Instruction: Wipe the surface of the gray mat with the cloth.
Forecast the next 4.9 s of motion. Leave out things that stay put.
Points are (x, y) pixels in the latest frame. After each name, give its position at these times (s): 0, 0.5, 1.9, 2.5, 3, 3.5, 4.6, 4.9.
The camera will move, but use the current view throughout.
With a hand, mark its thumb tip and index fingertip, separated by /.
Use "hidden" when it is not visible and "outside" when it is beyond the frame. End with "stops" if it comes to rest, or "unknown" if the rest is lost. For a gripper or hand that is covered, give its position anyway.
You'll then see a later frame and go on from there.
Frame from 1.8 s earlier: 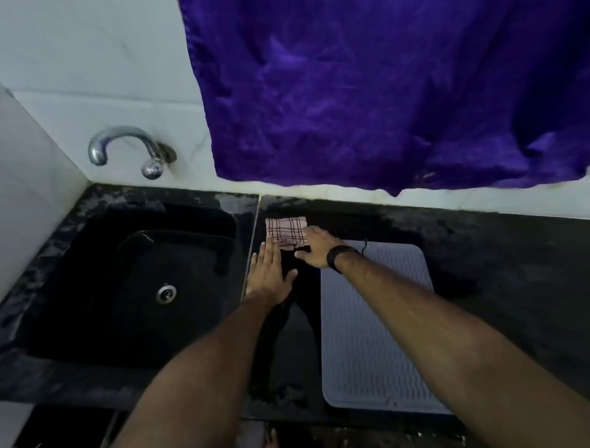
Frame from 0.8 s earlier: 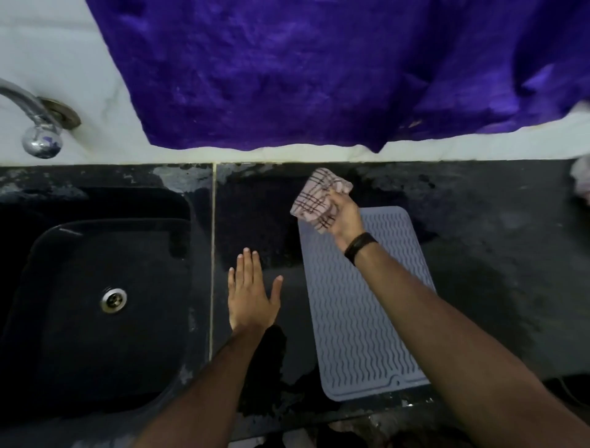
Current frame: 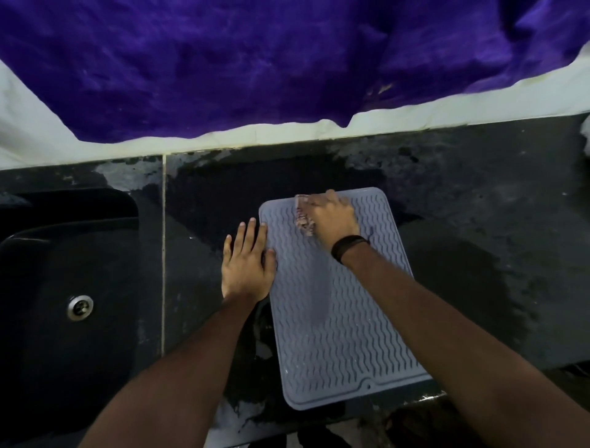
pink checkered cloth: (309, 214) (269, 213) (284, 241) (274, 229) (282, 225) (295, 284) (290, 318) (302, 380)
right hand: (310, 221)/(305, 201) (276, 218)/(270, 207) (293, 251)/(281, 227) (285, 239)/(271, 218) (296, 236)/(285, 208) (305, 309)/(292, 271) (301, 344)/(285, 309) (319, 401)/(294, 365)

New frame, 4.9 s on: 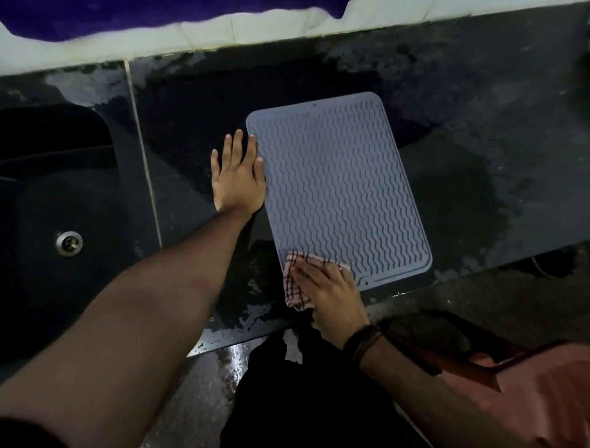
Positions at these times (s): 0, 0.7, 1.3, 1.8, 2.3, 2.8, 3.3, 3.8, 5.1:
pink checkered cloth: (305, 279) (306, 293) (304, 278) (295, 221) (320, 302) (297, 220) (297, 209) (317, 276) (279, 162)
right hand: (321, 296)/(296, 269) (321, 315)/(298, 282) (314, 299)/(297, 268) (306, 247)/(296, 207) (331, 319)/(310, 291) (305, 245)/(292, 214) (313, 228)/(301, 195) (334, 295)/(310, 266) (286, 180)/(273, 151)

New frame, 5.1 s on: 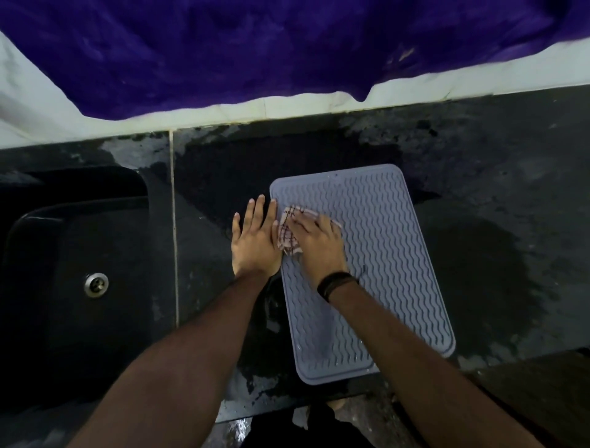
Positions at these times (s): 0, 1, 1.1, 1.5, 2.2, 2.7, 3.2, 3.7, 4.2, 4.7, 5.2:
pink checkered cloth: (298, 229) (339, 190) (324, 185) (316, 191) (315, 212) (330, 179) (335, 182) (292, 190) (324, 183) (317, 182) (319, 227)
right hand: (303, 247)/(293, 219) (346, 200)/(342, 178) (329, 196)/(333, 179) (320, 197)/(310, 179) (322, 229)/(314, 200) (336, 187)/(339, 177) (337, 193)/(347, 181) (298, 199)/(298, 178) (326, 194)/(335, 181) (322, 198)/(320, 174) (325, 234)/(322, 211)

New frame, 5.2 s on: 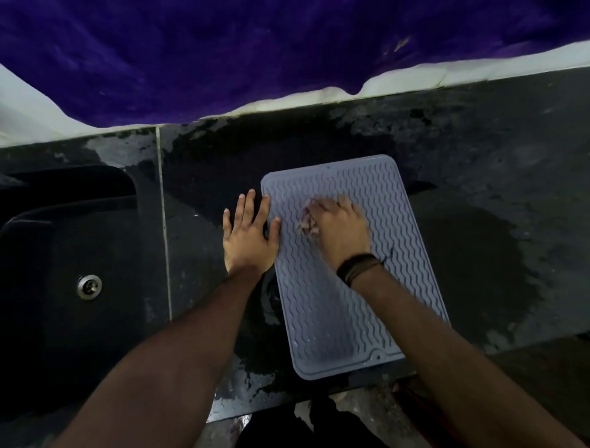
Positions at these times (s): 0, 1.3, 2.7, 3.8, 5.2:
pink checkered cloth: (312, 221) (311, 300) (308, 363) (328, 318) (303, 255)
right hand: (319, 228)/(314, 204) (317, 322)/(309, 292) (316, 385)/(300, 350) (346, 338)/(331, 300) (310, 268)/(300, 241)

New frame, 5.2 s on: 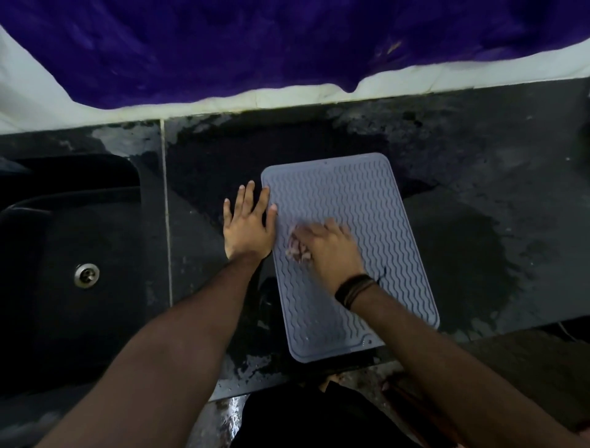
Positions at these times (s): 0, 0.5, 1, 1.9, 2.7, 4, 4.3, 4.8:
pink checkered cloth: (301, 243) (290, 216) (279, 188) (315, 195) (323, 270) (326, 313) (328, 333) (339, 264)
left hand: (270, 207)/(262, 187) (268, 206)/(263, 186) (268, 209)/(261, 190) (277, 208)/(263, 187) (284, 211)/(264, 188) stops
right hand: (307, 255)/(298, 230) (298, 230)/(287, 203) (283, 194)/(274, 174) (320, 212)/(316, 186) (329, 293)/(322, 265) (335, 337)/(326, 302) (339, 358)/(323, 326) (349, 284)/(341, 253)

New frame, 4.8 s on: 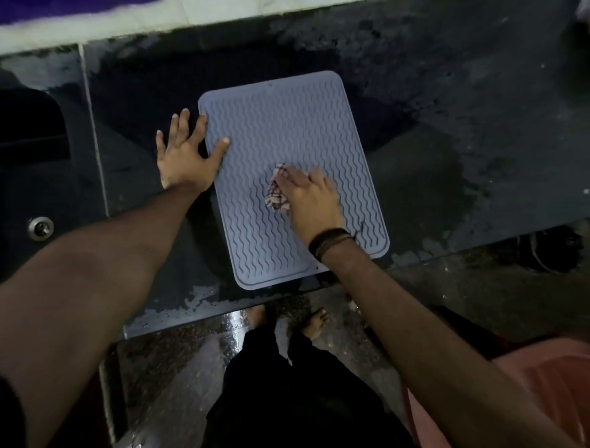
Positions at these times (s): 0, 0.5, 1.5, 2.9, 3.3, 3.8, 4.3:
pink checkered cloth: (281, 188) (314, 266) (270, 175) (261, 135) (276, 97) (258, 95) (253, 100)
right hand: (292, 209)/(283, 177) (323, 284)/(307, 257) (279, 197)/(273, 157) (277, 152)/(261, 119) (287, 113)/(275, 84) (268, 115)/(261, 91) (265, 112)/(250, 89)

